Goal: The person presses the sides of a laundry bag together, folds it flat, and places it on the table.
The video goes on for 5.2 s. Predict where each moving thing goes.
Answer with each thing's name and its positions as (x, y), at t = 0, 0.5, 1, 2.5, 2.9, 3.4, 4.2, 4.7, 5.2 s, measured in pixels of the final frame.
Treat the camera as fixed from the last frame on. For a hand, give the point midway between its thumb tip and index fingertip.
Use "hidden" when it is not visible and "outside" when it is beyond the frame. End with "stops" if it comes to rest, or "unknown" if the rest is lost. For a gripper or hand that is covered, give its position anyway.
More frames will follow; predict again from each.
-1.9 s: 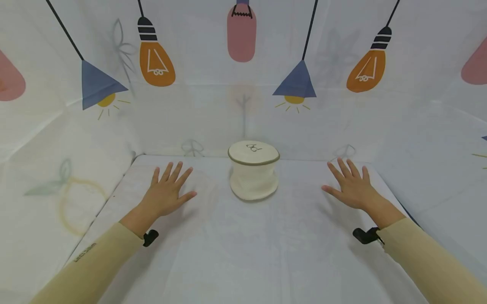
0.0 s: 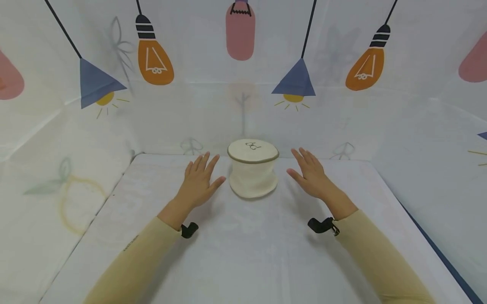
left hand: (221, 167) (225, 159) (231, 151) (236, 148) (237, 151) (239, 151) (240, 155) (241, 159) (241, 162)
right hand: (292, 160) (285, 154) (280, 147) (272, 146) (270, 148) (271, 151) (269, 154) (269, 158) (268, 160)

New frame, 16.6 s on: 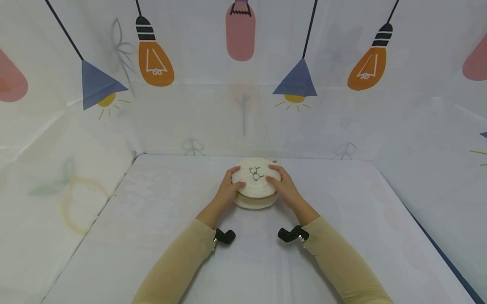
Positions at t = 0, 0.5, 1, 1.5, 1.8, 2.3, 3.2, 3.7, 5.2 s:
left hand: (242, 175) (241, 176) (241, 177) (240, 179) (239, 180) (241, 182) (243, 185) (243, 187) (244, 191)
right hand: (269, 172) (267, 175) (268, 177) (268, 178) (268, 178) (269, 179) (263, 185) unknown

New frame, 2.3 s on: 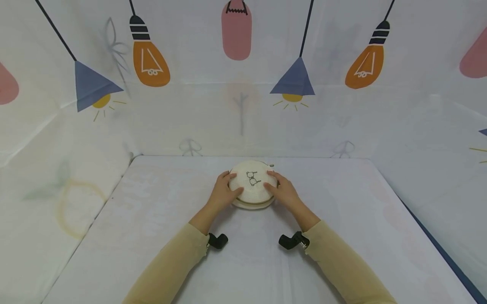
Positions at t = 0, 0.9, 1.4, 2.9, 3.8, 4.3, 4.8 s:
left hand: (239, 182) (241, 185) (241, 188) (242, 191) (242, 191) unknown

